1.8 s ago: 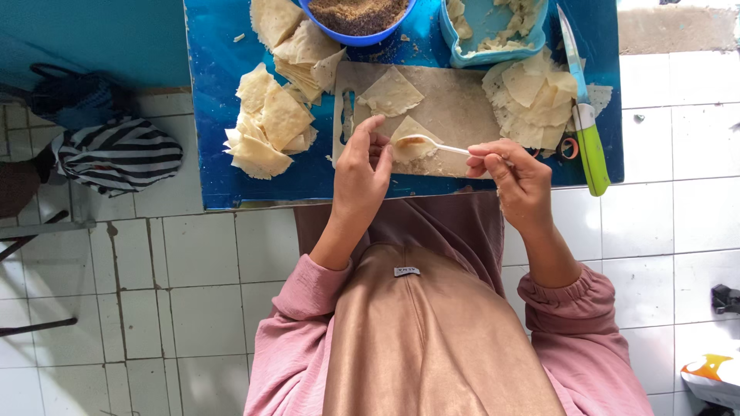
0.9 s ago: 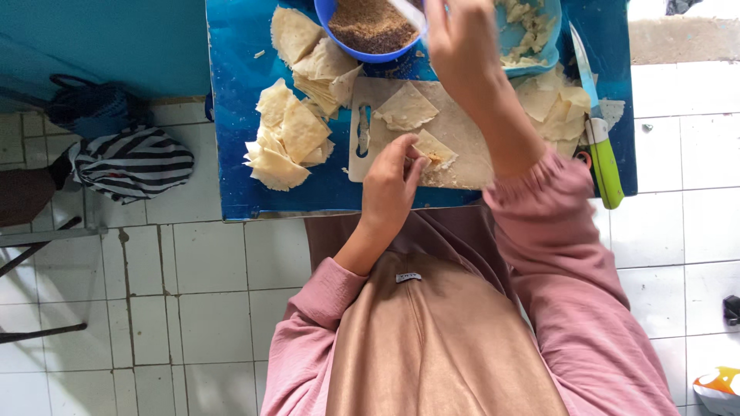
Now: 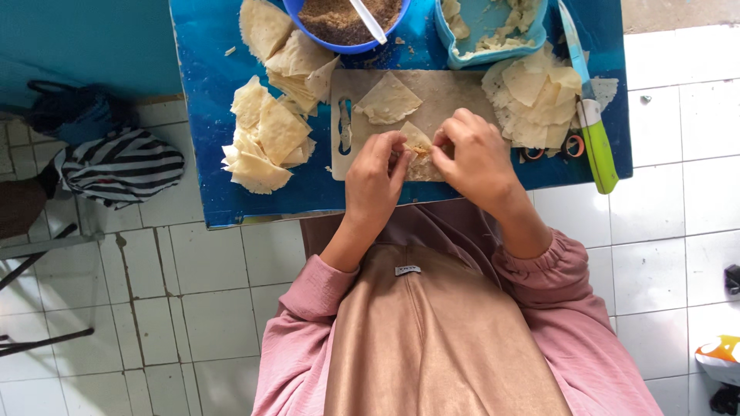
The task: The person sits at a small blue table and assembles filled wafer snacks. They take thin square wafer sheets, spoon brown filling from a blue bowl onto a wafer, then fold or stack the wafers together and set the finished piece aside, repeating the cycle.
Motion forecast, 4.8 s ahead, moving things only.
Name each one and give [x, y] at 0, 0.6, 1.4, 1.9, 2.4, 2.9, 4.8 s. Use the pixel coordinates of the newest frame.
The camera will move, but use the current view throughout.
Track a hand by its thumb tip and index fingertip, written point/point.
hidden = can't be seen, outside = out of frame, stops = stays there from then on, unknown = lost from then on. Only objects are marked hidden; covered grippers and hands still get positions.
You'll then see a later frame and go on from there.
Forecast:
thin wafer sheet with filling: [420, 153] [415, 149] [412, 145] [409, 142] [410, 144] [410, 145] hidden
thin wafer sheet with filling: [388, 99] [388, 99] [388, 99] [388, 99] [388, 99] [388, 99] [401, 113]
left hand: [410, 153]/[402, 139] [409, 154]/[408, 141] [406, 148]/[400, 143] [405, 152]/[400, 148] [403, 156]/[401, 146] [401, 160]/[398, 127] [390, 114]/[378, 95]
right hand: [433, 149]/[442, 144] [421, 146]/[422, 136] [420, 149]/[421, 144] [418, 152]/[422, 148] [415, 157]/[418, 145] [417, 153]/[419, 140] outside

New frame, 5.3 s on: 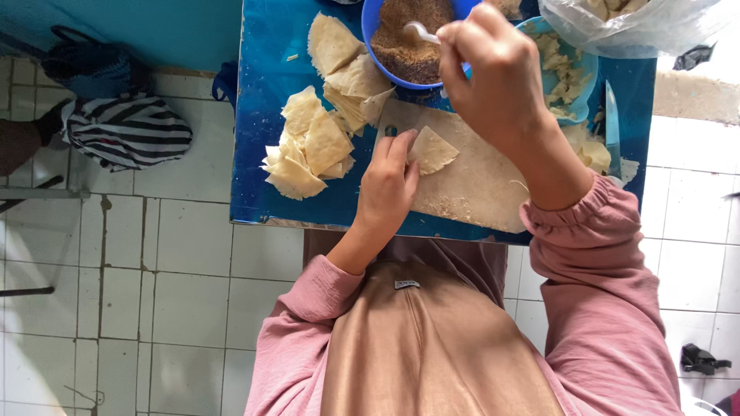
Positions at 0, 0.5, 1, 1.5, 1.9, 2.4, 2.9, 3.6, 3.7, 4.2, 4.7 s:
white plastic spoon: [430, 36] [421, 19] [440, 17] [464, 33] [460, 150] [460, 158] [487, 36] [444, 58] stops
left hand: [414, 162]/[412, 132] [414, 157]/[410, 138] [411, 153]/[408, 135] [407, 152]/[403, 133] [403, 152]/[394, 125] [404, 153]/[395, 125] [418, 157]/[413, 147] [422, 161]/[420, 152] [421, 160]/[420, 150] [423, 172]/[420, 162] [417, 151]/[410, 145]
right hand: [445, 43]/[447, 44] outside/[443, 9] outside/[464, 9] [517, 15]/[499, 23] [500, 147]/[483, 142] [491, 164]/[479, 158] [472, 18]/[478, 26] [436, 146]/[442, 137] [428, 151]/[437, 141] [440, 175]/[432, 159] [428, 149]/[436, 143]

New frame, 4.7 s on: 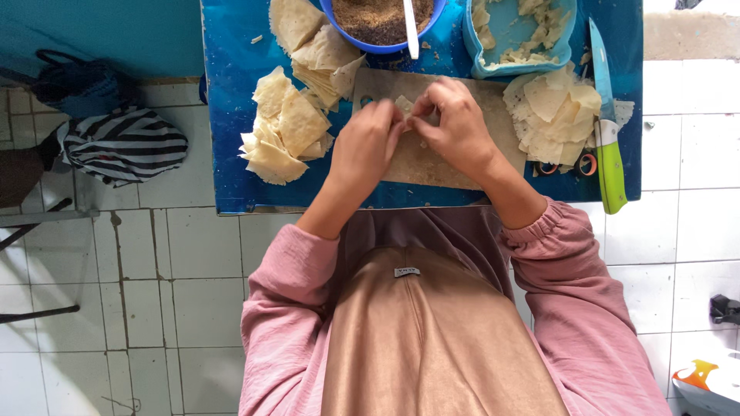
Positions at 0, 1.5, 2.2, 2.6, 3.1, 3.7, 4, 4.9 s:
thin wafer sheet with filling: [405, 114] [407, 126] [406, 119] [401, 108] [423, 89] hidden hidden hidden
stack of thin wafer sheets: [326, 49] [326, 49] [326, 49] [326, 49] [326, 49] [326, 49] [322, 66] [354, 124]
left hand: [402, 125]/[394, 119] [399, 136]/[398, 124] [402, 135]/[395, 99] [389, 126]/[376, 79] [328, 153]/[298, 121] [310, 154]/[295, 129] [319, 149]/[311, 125] [315, 126]/[365, 104]
right hand: [414, 121]/[422, 114] [412, 140]/[415, 129] [413, 122]/[413, 115] [413, 120]/[409, 102] [444, 96]/[448, 86] outside [340, 70]/[332, 47] [373, 148]/[368, 122]

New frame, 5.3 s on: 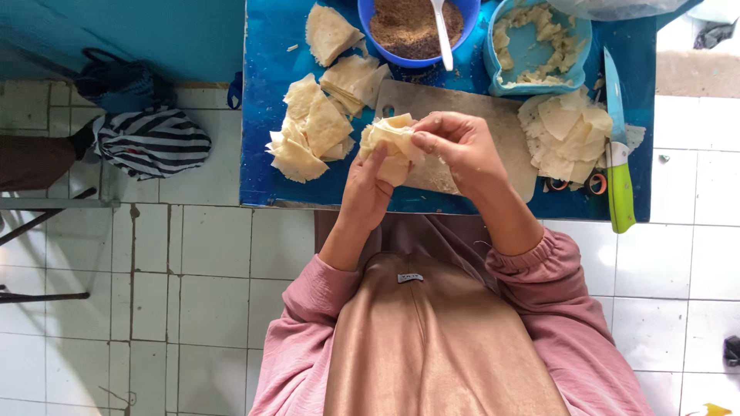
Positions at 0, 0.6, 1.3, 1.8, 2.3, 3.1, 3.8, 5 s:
stack of thin wafer sheets: [390, 147] [371, 151] [380, 150] [370, 156] [385, 171] [370, 179] [371, 149] [396, 155]
narrow torn wafer sheet: hidden [429, 126] [407, 136] [445, 126] [420, 153] [477, 138] [501, 123] [501, 123]
thin pale wafer sheet: hidden hidden hidden hidden hidden [422, 172] [423, 145] [421, 112]
left hand: [378, 144]/[395, 127] [378, 146]/[379, 126] [398, 153]/[394, 130] [392, 162]/[382, 137] [408, 183]/[393, 154] [392, 187]/[381, 166] [400, 160]/[378, 129] [374, 148]/[392, 119]
right hand: [418, 138]/[413, 133] [456, 123]/[453, 121] [428, 144]/[426, 138] [435, 146]/[440, 140] [419, 177]/[424, 166] [494, 131]/[502, 130] [437, 146]/[431, 129] [423, 136]/[417, 140]

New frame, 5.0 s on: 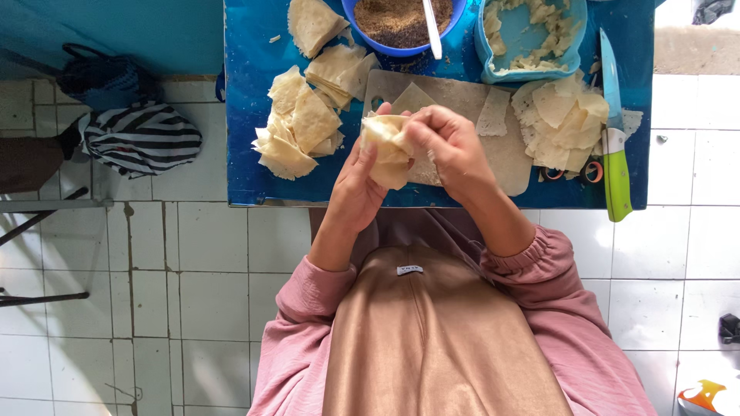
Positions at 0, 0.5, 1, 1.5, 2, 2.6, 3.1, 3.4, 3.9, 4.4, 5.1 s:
stack of thin wafer sheets: [387, 148] [372, 154] [373, 158] [367, 158] [367, 155] [369, 171] [362, 168] [365, 161] [375, 165] [403, 168] [374, 168]
thin pale wafer sheet: hidden [422, 116] [399, 131] [386, 136] [397, 141] [387, 160] [401, 159] [408, 129] [418, 112] stops
thin pale wafer sheet: hidden hidden hidden hidden hidden hidden hidden [391, 149] [399, 156] [499, 103] [499, 103]
left hand: [365, 141]/[383, 110] [389, 157]/[377, 133] [392, 157]/[382, 138] [388, 157]/[374, 135] [388, 158]/[369, 131] [370, 172]/[378, 143] [376, 173]/[371, 145] [379, 163]/[367, 139] [382, 160]/[385, 134] [369, 150]/[414, 126] [396, 161]/[387, 148]
right hand: [415, 127]/[409, 132] [433, 128]/[428, 133] [417, 145]/[410, 150] [407, 159]/[404, 139] [422, 151]/[422, 127] [427, 178]/[404, 170] [427, 159]/[432, 152] [427, 125]/[428, 120] [427, 148]/[425, 136] [412, 186]/[413, 171] [454, 163]/[436, 156]

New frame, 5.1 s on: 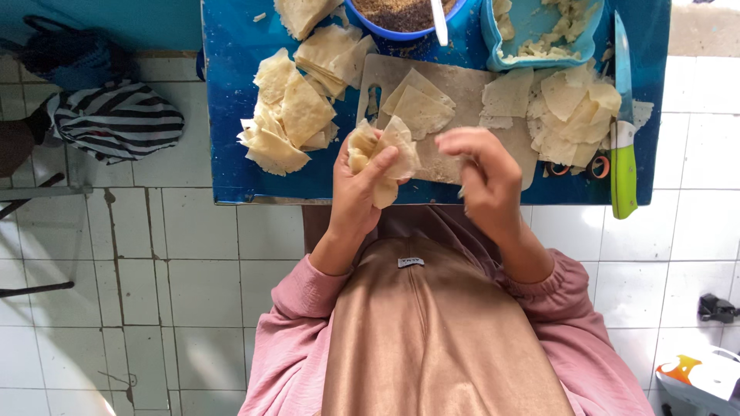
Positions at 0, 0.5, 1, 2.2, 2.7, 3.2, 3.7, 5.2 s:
stack of thin wafer sheets: [370, 158] [388, 128] [356, 145] [375, 148] [379, 144] [426, 134] [438, 129] [392, 152]
thin pale wafer sheet: [399, 146] [415, 127] [413, 119] stops
thin pale wafer sheet: hidden hidden hidden [415, 136] [512, 98] [580, 79] hidden hidden
thin pale wafer sheet: hidden hidden hidden hidden hidden [451, 143] [493, 110] [522, 92]
thin pale wafer sheet: hidden hidden hidden hidden hidden hidden [467, 156] [478, 120]
left hand: [392, 151]/[383, 137] [405, 134]/[388, 112] [333, 131]/[360, 102] [371, 148]/[371, 99] [410, 150]/[394, 107] [436, 135]/[438, 119] [462, 143]/[462, 116] [412, 149]/[418, 133]
right hand: [454, 154]/[436, 147] [435, 131]/[437, 118] [418, 128]/[420, 119] [437, 123]/[430, 126] [556, 84]/[544, 85] [580, 91]/[590, 82] [522, 111]/[527, 111] [491, 126]/[487, 125]

